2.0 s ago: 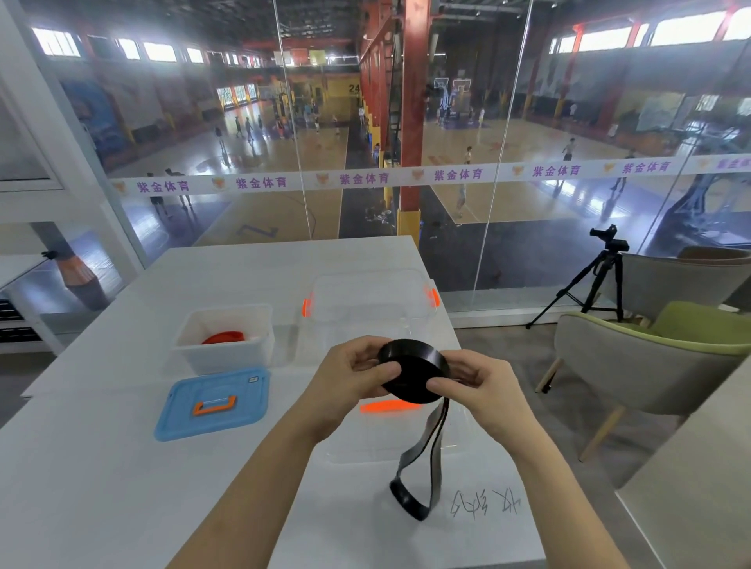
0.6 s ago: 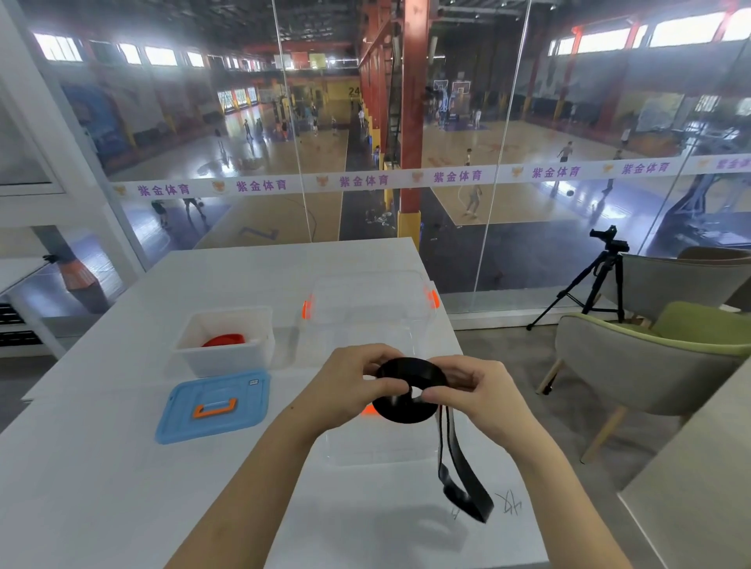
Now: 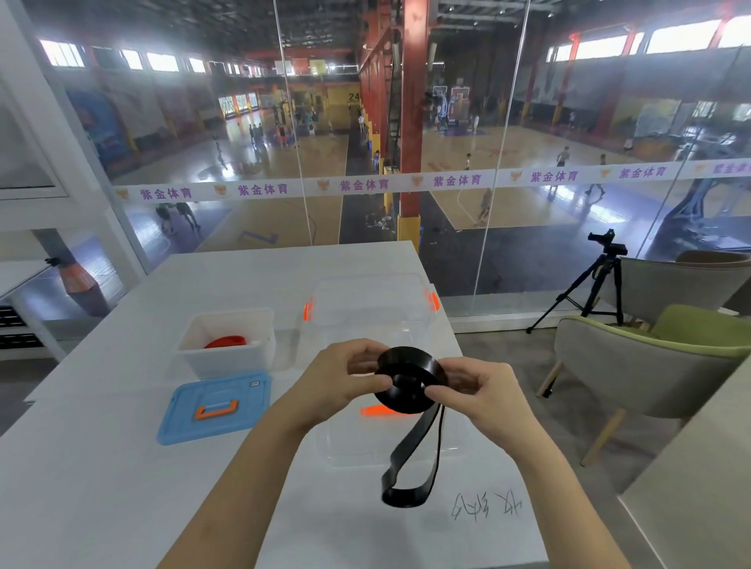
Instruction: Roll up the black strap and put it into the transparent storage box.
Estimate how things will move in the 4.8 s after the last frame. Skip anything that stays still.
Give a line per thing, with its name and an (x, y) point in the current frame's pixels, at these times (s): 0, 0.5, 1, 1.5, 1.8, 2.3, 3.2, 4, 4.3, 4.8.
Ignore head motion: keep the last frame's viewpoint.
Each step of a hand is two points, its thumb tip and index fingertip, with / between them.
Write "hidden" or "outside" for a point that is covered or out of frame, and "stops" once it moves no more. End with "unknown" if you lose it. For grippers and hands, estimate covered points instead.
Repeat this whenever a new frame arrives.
black strap: (410, 380) (409, 373) (404, 394) (413, 385) (410, 387) (415, 390) (402, 387) (324, 362) (305, 331) (276, 346)
left hand: (392, 382)/(394, 355) (385, 362)/(397, 347) (392, 384)/(402, 371) (387, 381)/(396, 357) (395, 379)/(408, 369) (404, 383)/(412, 353) (387, 376)/(396, 361) (311, 347)/(321, 340) (283, 329)/(295, 326) (273, 330)/(284, 321)
right hand: (431, 390)/(427, 368) (432, 389)/(429, 361) (417, 397)/(411, 375) (430, 391)/(427, 370) (427, 389)/(422, 366) (431, 392)/(427, 372) (419, 385)/(412, 363) (348, 359)/(342, 338) (331, 324)/(333, 305) (305, 328)/(299, 320)

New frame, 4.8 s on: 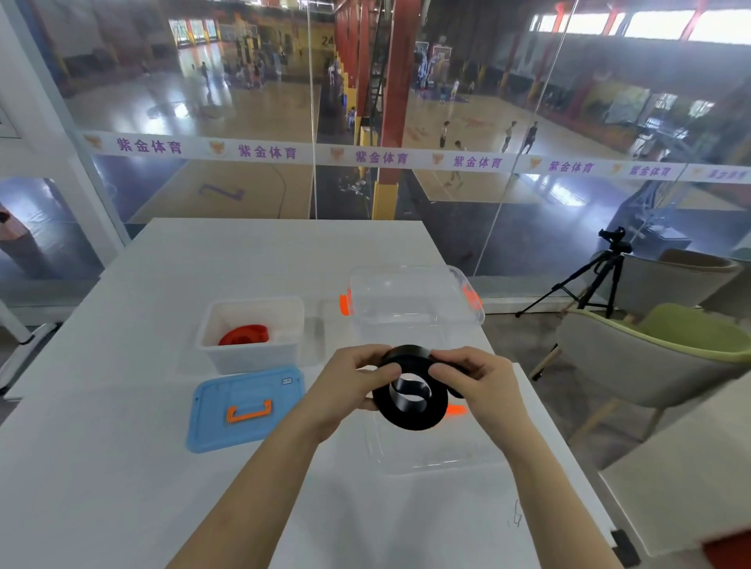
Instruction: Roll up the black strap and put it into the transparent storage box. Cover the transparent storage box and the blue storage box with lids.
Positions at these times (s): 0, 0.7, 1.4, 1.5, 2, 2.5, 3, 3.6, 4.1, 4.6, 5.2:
black strap: (411, 388) (399, 324) (384, 304) (379, 311) (369, 334) (368, 337) (369, 325) stops
transparent lid with orange handle: (435, 415) (435, 415) (435, 415) (435, 415) (435, 415) (435, 415) (435, 415) (435, 415) (432, 421) (437, 420) (420, 313)
left hand: (396, 365)/(406, 354) (384, 291)/(394, 283) (360, 278)/(353, 269) (365, 290)/(350, 277) (365, 299)/(346, 283) (366, 301)/(346, 283) (367, 302)/(352, 283) (388, 395)/(374, 374) (400, 439)/(370, 411) (405, 436)/(366, 406) (386, 327)/(357, 309)
right hand: (436, 364)/(431, 356) (427, 299)/(411, 297) (396, 288)/(393, 285) (390, 296)/(387, 294) (379, 324)/(370, 318) (376, 334)/(371, 322) (386, 309)/(384, 306) (462, 400)/(459, 390) (480, 436)/(487, 407) (487, 447)/(500, 414) (468, 333)/(480, 310)

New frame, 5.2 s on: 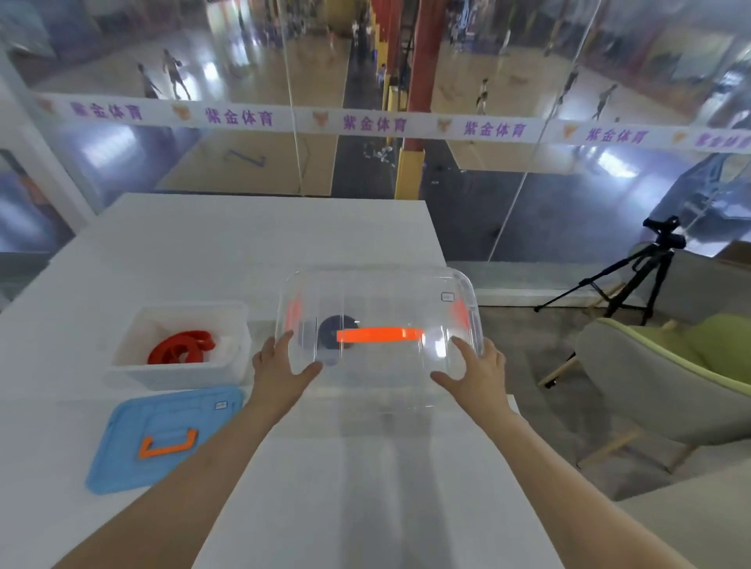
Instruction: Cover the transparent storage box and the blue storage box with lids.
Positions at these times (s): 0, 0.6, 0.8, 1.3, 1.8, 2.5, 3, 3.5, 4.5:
transparent lid with orange handle: (380, 337) (380, 312) stops
blue lid with orange handle: (168, 439) (168, 439) (168, 439) (168, 439) (168, 439) (169, 437) (190, 439) (162, 423) (199, 338)
left hand: (319, 364)/(289, 334) (346, 340)/(319, 305) (351, 344)/(318, 304) (349, 349)/(314, 306) (285, 364)/(271, 350) (98, 458)/(93, 427) (125, 454)/(113, 433) (76, 444)/(64, 415) (140, 363)/(128, 329)
right hand: (432, 375)/(454, 342) (427, 329)/(441, 310) (424, 328)/(438, 311) (421, 329)/(435, 310) (355, 359)/(363, 341) (169, 445)/(193, 419) (185, 446)/(209, 430) (164, 439)/(177, 424) (195, 353)/(214, 337)

